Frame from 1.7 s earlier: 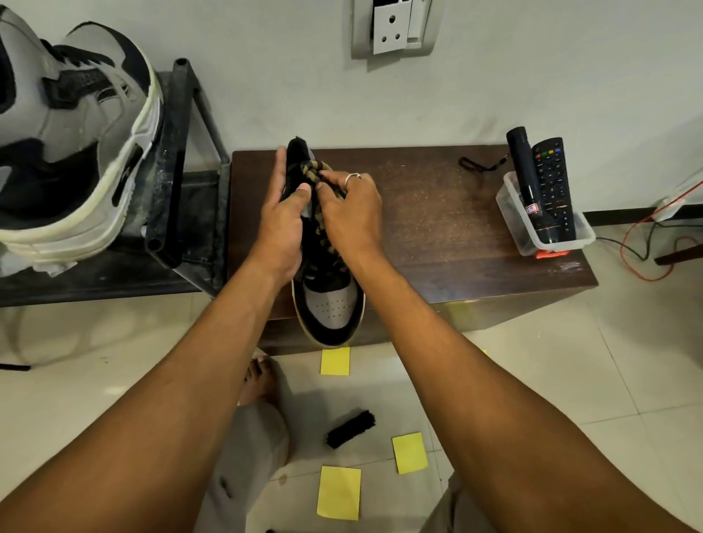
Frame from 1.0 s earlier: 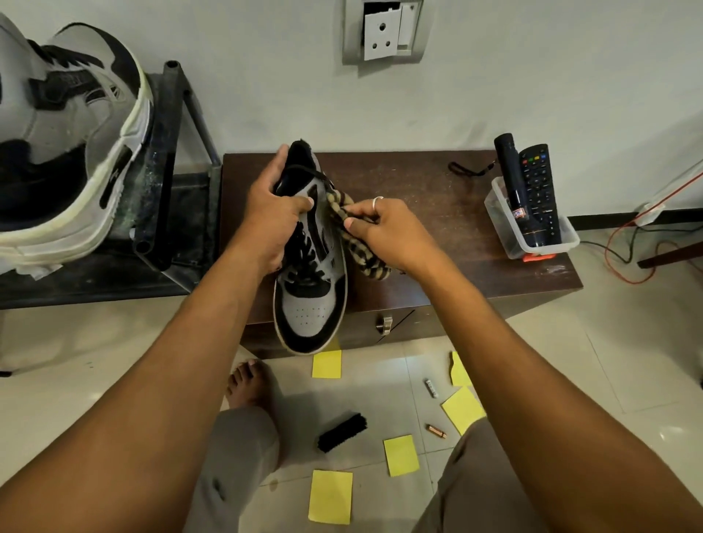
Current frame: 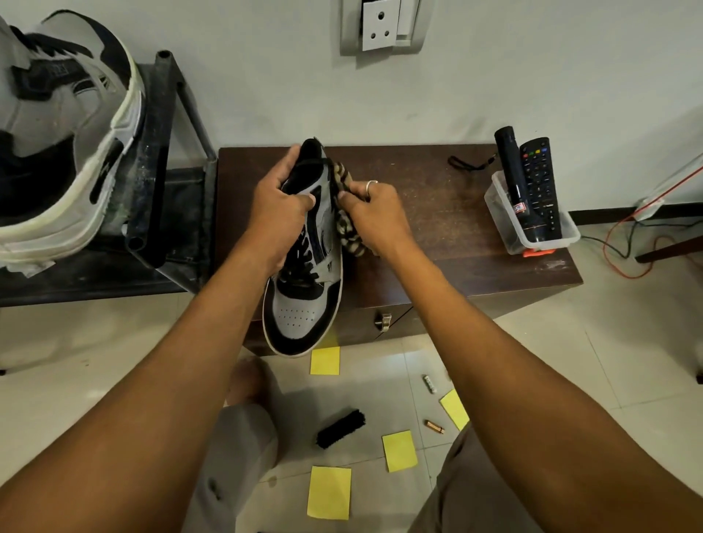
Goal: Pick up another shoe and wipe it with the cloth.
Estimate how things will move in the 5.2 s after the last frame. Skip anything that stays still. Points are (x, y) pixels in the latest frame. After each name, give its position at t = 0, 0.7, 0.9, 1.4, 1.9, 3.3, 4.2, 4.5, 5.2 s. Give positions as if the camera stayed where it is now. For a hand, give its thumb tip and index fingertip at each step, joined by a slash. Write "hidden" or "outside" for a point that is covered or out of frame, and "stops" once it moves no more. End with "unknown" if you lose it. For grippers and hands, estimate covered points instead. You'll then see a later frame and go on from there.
checkered cloth: (347, 214) (341, 203) (342, 268) (342, 244) (344, 286) (339, 261) (339, 216) (339, 256) (339, 227)
left hand: (309, 204)/(295, 150) (308, 206)/(295, 151) (312, 206)/(295, 153) (312, 205)/(295, 152) (313, 205)/(296, 152) (319, 206)/(304, 153) (319, 208)/(302, 154) (318, 207)/(301, 152) (320, 210)/(306, 160)
right hand: (341, 196)/(334, 192) (336, 185)/(327, 182) (330, 243)/(322, 230) (343, 228)/(340, 211) (339, 265)/(337, 252) (338, 247)/(336, 237) (339, 208)/(337, 198) (335, 231)/(331, 219) (343, 205)/(344, 194)

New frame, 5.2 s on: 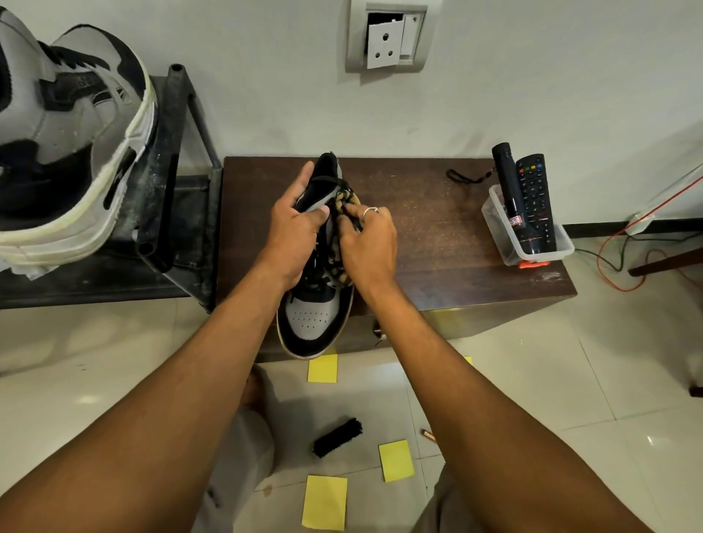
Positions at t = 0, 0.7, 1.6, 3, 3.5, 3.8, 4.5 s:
checkered cloth: (341, 236) (367, 270) (356, 280) (365, 224) (361, 215) (343, 236) (381, 219)
left hand: (323, 219)/(311, 171) (327, 206)/(316, 162) (323, 210)/(310, 165) (329, 209)/(338, 209) (341, 197)/(326, 199) (320, 206)/(334, 201) (317, 209)/(332, 206)
right hand: (345, 215)/(347, 204) (364, 248)/(359, 236) (353, 256)/(353, 249) (370, 209)/(365, 195) (369, 199)/(369, 186) (350, 231)/(348, 215) (388, 207)/(391, 191)

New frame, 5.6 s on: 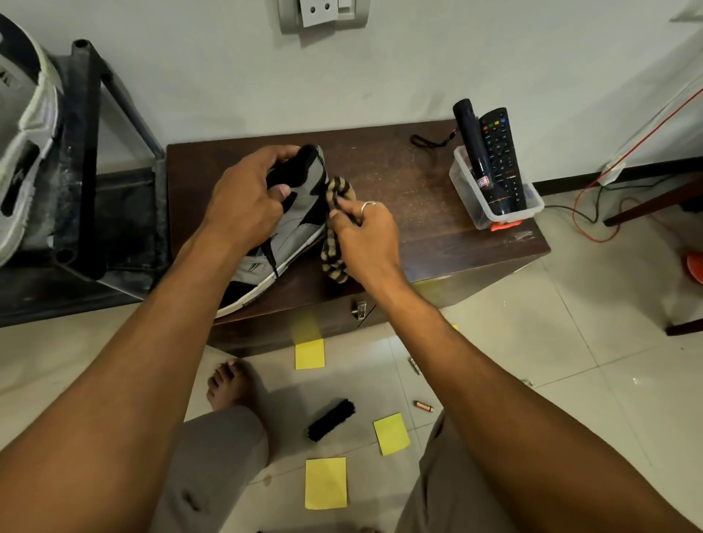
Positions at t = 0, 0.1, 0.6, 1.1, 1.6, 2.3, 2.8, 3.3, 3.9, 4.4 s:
grey and black sneaker: (272, 235) (272, 235) (271, 236) (270, 236) (250, 235) (255, 216) (258, 213) (254, 213) (280, 198) (284, 198)
checkered cloth: (335, 229) (334, 208) (335, 236) (337, 242) (341, 250) (357, 214) (362, 241) (358, 239) (364, 236) (361, 230)
left hand: (283, 186)/(293, 145) (283, 186)/(293, 145) (283, 186)/(295, 146) (284, 187)/(294, 146) (301, 189)/(275, 160) (278, 208)/(302, 163) (324, 222)/(306, 162) (322, 221)/(305, 162) (350, 209)/(337, 173) (353, 208)/(340, 174)
right hand: (332, 207)/(335, 195) (337, 195)/(343, 180) (334, 214)/(334, 201) (333, 219)/(330, 210) (337, 231)/(330, 227) (365, 205)/(365, 185) (352, 225)/(344, 219) (351, 219)/(341, 215) (362, 215)/(350, 207) (364, 207)/(355, 197)

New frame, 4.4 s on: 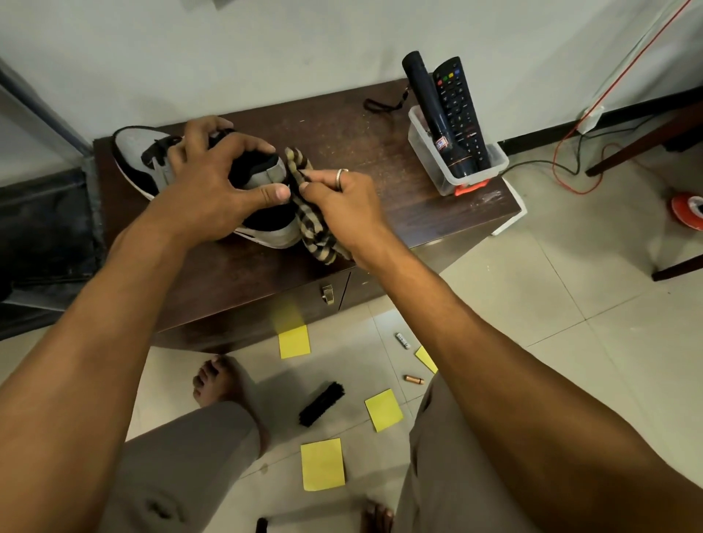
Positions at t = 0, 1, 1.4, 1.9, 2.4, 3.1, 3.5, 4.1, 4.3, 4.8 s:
checkered cloth: (310, 211) (295, 206) (290, 241) (299, 250) (276, 238) (288, 217) (266, 234) (256, 254) (276, 262) (275, 244)
left hand: (290, 188)/(274, 151) (228, 181)/(241, 128) (233, 188)/(253, 144) (237, 192)/(250, 142) (240, 192)/(247, 151) (239, 196)/(245, 151) (237, 197)/(244, 151) (235, 199)/(244, 153) (237, 195)/(247, 148) (225, 186)/(230, 133)
right hand: (308, 185)/(298, 175) (296, 185)/(290, 171) (286, 216)/(279, 213) (281, 228)/(283, 237) (279, 212)/(288, 227) (284, 192)/(265, 202) (267, 209)/(262, 198) (251, 223)/(257, 212) (270, 233)/(263, 240) (274, 222)/(274, 229)

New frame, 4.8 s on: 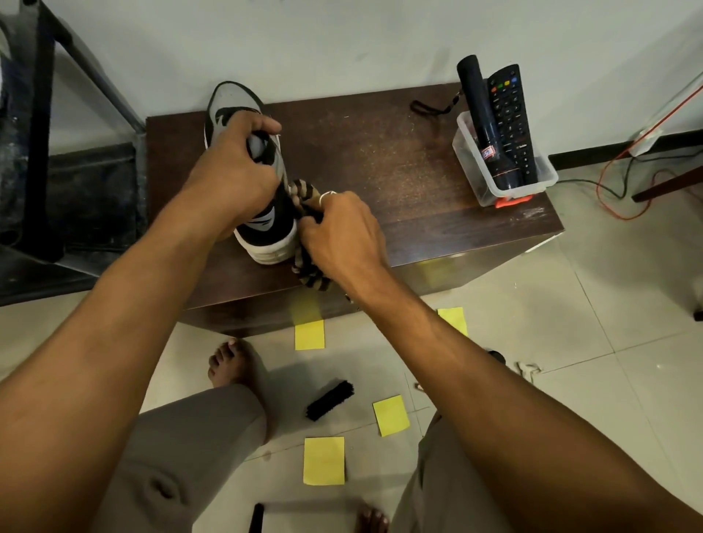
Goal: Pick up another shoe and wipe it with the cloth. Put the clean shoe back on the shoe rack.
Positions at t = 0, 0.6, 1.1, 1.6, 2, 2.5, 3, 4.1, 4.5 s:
checkered cloth: (309, 236) (317, 243) (318, 256) (303, 238) (309, 229) (318, 281) (352, 285) outside hidden
left hand: (267, 174)/(279, 122) (263, 181)/(283, 131) (270, 176)/(278, 131) (271, 171)/(274, 131) (269, 171)/(274, 133) (274, 170)/(274, 124) (281, 204)/(239, 186) unknown
right hand: (310, 215)/(309, 221) (304, 215)/(311, 236) (302, 223)/(307, 248) (293, 211)/(287, 199) (304, 205)/(295, 191) (305, 254)/(291, 239) (356, 257)/(337, 254) unknown

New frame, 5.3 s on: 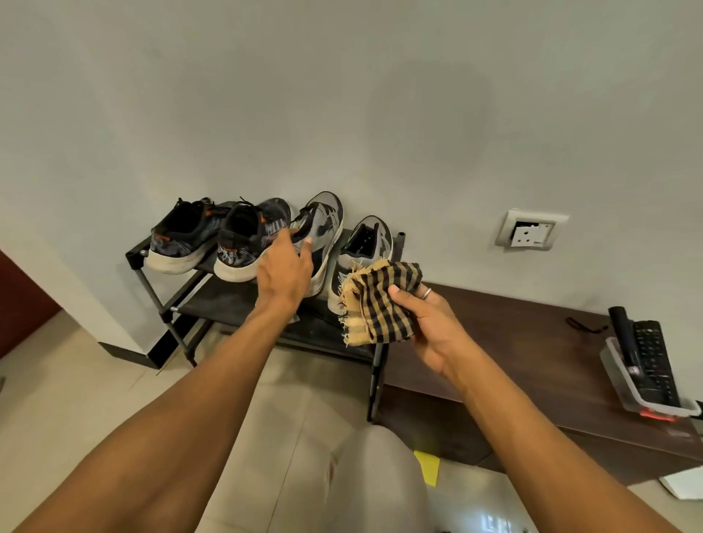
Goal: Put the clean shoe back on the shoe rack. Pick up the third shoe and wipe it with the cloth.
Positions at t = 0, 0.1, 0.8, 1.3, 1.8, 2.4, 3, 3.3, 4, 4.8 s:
checkered cloth: (379, 302) (375, 303) (364, 311) (384, 304) (456, 319) (639, 369) (525, 376) (521, 372) (516, 372) (498, 403)
dark sneaker with orange stripe: (253, 238) (253, 238) (252, 233) (239, 227) (312, 200) (517, 361) (501, 383) (493, 382) stops
left hand: (308, 237)/(294, 234) (310, 240)/(294, 237) (260, 252)/(240, 231) (223, 228)/(206, 223) (273, 198)/(260, 190) (472, 362)/(468, 358) (486, 388)/(473, 368) (504, 368)/(501, 342) (482, 364)/(498, 347) (479, 366)/(494, 346)
right hand: (388, 292)/(384, 283) (384, 295)/(380, 286) (372, 300)/(369, 289) (403, 287)/(391, 284) (457, 336)/(462, 306) (645, 379)/(656, 364) (528, 405)/(524, 374) (514, 393)/(509, 383) (522, 378)/(522, 375) (494, 394)/(492, 396)

